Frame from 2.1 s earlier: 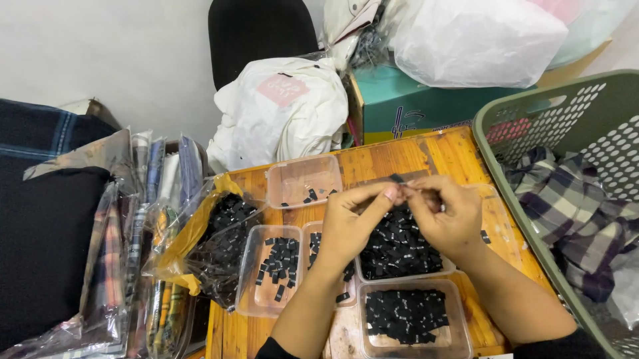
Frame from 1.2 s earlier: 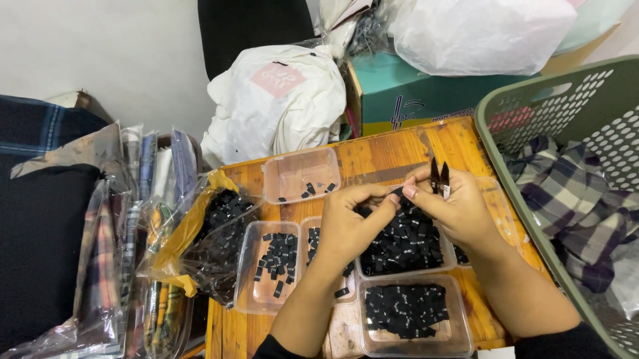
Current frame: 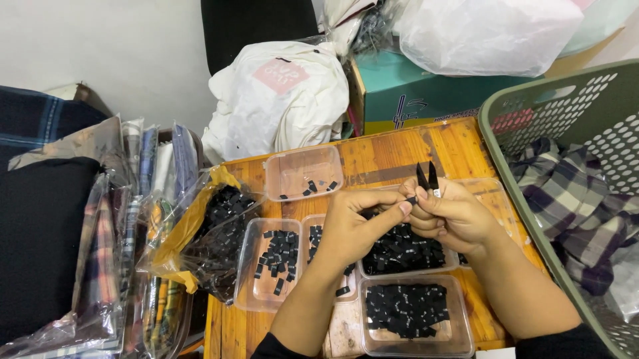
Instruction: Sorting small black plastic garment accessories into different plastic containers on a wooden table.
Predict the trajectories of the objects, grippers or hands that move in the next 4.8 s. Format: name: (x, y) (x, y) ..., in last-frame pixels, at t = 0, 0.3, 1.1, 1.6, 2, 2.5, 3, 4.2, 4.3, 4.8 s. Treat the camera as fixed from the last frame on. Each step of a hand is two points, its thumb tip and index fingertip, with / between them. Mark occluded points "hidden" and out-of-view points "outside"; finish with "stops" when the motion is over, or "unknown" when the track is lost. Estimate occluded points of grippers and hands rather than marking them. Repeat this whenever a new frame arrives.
black thread snips: (429, 183) (437, 196) (404, 200) (405, 199) (405, 200) (409, 202) (407, 200) (405, 201) (405, 202) (401, 205)
small black garment label: (410, 200) (390, 190) (391, 189) (392, 189) (393, 191) (394, 190) (397, 190) (395, 193) (395, 193) (392, 197)
left hand: (414, 204)/(416, 200) (393, 193)/(394, 190) (393, 194)/(392, 195) (394, 194)/(393, 195) (396, 197)/(394, 198) (394, 196)/(395, 195) (398, 198)/(398, 197) (395, 199)/(395, 199) (394, 200)/(394, 199) (394, 206)/(392, 206)
right hand: (418, 190)/(414, 202) (457, 170)/(408, 188) (409, 184)/(404, 218) (408, 184)/(407, 216) (409, 185)/(405, 218) (411, 183)/(408, 218) (410, 185)/(408, 218) (408, 181)/(411, 218) (408, 181)/(411, 218) (403, 186)/(406, 221)

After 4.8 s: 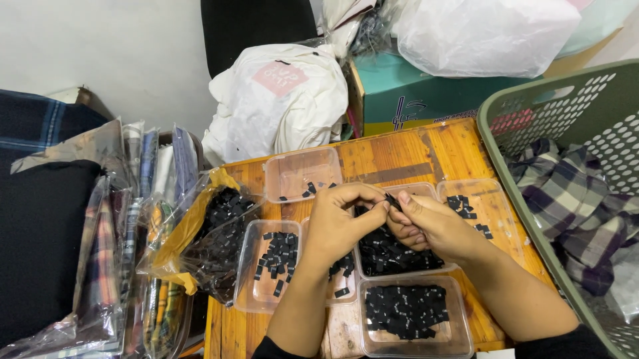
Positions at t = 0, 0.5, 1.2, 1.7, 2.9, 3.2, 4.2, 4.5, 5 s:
black thread snips: (398, 205) (398, 206) (408, 207) (405, 209) hidden hidden (401, 224) (405, 213) (413, 190)
small black garment label: (388, 197) (387, 199) (276, 211) (249, 227) hidden hidden hidden hidden hidden
left hand: (390, 206)/(388, 206) (387, 207)/(387, 206) (269, 219)/(271, 213) (238, 239)/(246, 235) (287, 187)/(284, 189) (314, 193)/(309, 196) (322, 199)/(313, 200) (325, 200)/(314, 199) (346, 204)/(343, 200)
right hand: (400, 187)/(403, 222) (400, 187)/(406, 221) (409, 187)/(407, 220) (402, 196)/(410, 226) (385, 229)/(378, 225) (386, 227)/(383, 223) (399, 234)/(406, 237) (390, 233)/(384, 223) (386, 206)/(383, 200)

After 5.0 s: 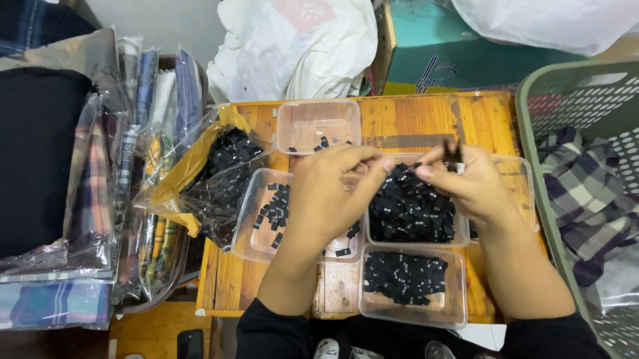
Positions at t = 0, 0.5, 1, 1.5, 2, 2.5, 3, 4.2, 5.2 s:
black thread snips: (452, 158) (483, 163) (489, 165) (446, 186) (442, 182) (441, 181) (474, 166) (494, 181) (491, 162)
small black garment label: (416, 167) (436, 173) (439, 172) (438, 170) (438, 171) (438, 171) (437, 167) (444, 171) (433, 169)
left hand: (389, 162)/(384, 157) (440, 184)/(442, 167) (440, 178)/(441, 170) (443, 177)/(442, 173) (432, 178)/(433, 176) (432, 179)/(433, 176) (426, 172)/(432, 170) (441, 174)/(449, 167) (430, 183)/(429, 181)
right hand: (418, 172)/(415, 165) (443, 172)/(440, 164) (448, 168)/(443, 168) (454, 161)/(432, 204) (450, 157)/(442, 204) (451, 156)/(445, 203) (478, 169)/(440, 170) (439, 176)/(448, 164) (465, 177)/(457, 176)

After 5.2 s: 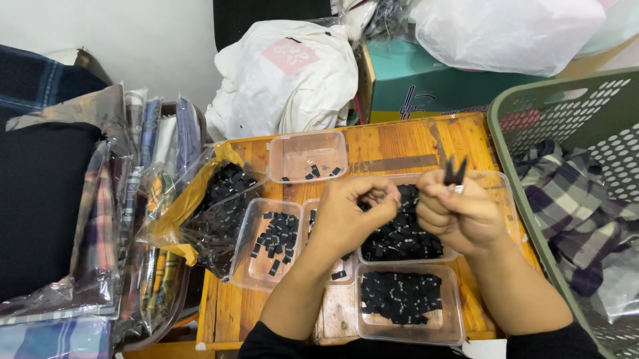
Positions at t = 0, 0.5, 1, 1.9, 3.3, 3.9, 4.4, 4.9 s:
black thread snips: (453, 177) (415, 198) (411, 197) (407, 197) (445, 212) (423, 210) (412, 215) (413, 217)
small black garment label: (402, 187) (396, 187) (396, 185) (397, 187) (398, 200) hidden hidden hidden
left hand: (401, 200)/(399, 197) (395, 195)/(392, 192) (393, 192)/(389, 194) (395, 193)/(390, 197) (396, 192)/(398, 204) (272, 226)/(270, 233) (302, 225)/(305, 219) (367, 221)/(375, 217)
right hand: (434, 192)/(426, 192) (422, 184)/(398, 212) (418, 182)/(404, 214) (415, 181)/(411, 216) (396, 200)/(402, 197) (388, 206)/(395, 208) (396, 220)/(390, 212) (400, 240)/(396, 223)

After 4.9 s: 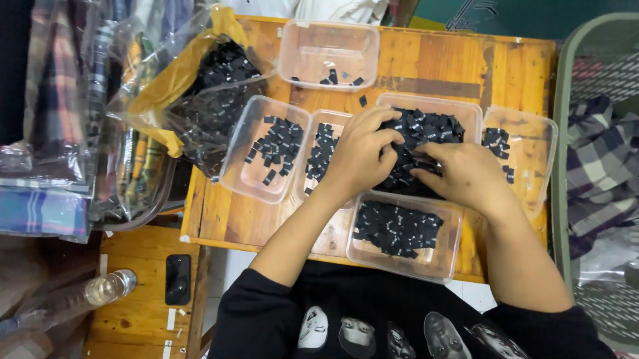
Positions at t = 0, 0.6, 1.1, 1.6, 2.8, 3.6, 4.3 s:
left hand: (388, 146)/(399, 143) (406, 159)/(402, 154) (400, 149)/(400, 149) (412, 161)/(409, 155) (403, 155)/(401, 147) (404, 165)/(404, 159) (408, 164)/(406, 160)
right hand: (418, 175)/(419, 155) (420, 158)/(418, 152) (418, 151)/(417, 149) (415, 155)/(416, 153) (419, 148)/(417, 143) (420, 145)/(418, 142) (415, 153)/(415, 150)

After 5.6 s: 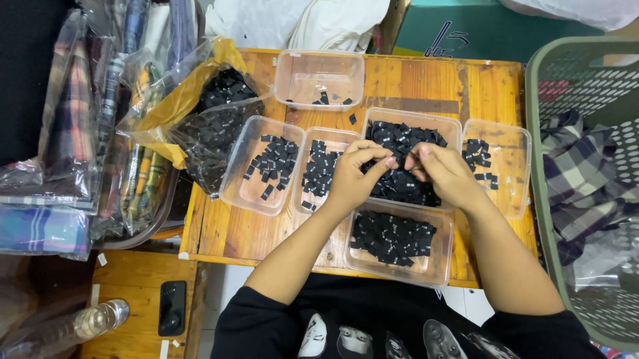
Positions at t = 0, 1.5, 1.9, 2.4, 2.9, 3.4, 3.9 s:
black thread snips: (415, 160) (410, 164) (414, 161) (428, 162) (430, 158) (432, 155) (433, 151)
left hand: (393, 160)/(392, 154) (395, 164)/(393, 158) (396, 165)/(396, 157) (400, 169)/(401, 160) (397, 172)/(395, 167) stops
right hand: (420, 146)/(405, 164) (411, 150)/(413, 179) (417, 145)/(407, 173) (401, 172)/(401, 165) (406, 164)/(403, 162) (407, 158)/(405, 158) (410, 151)/(407, 153)

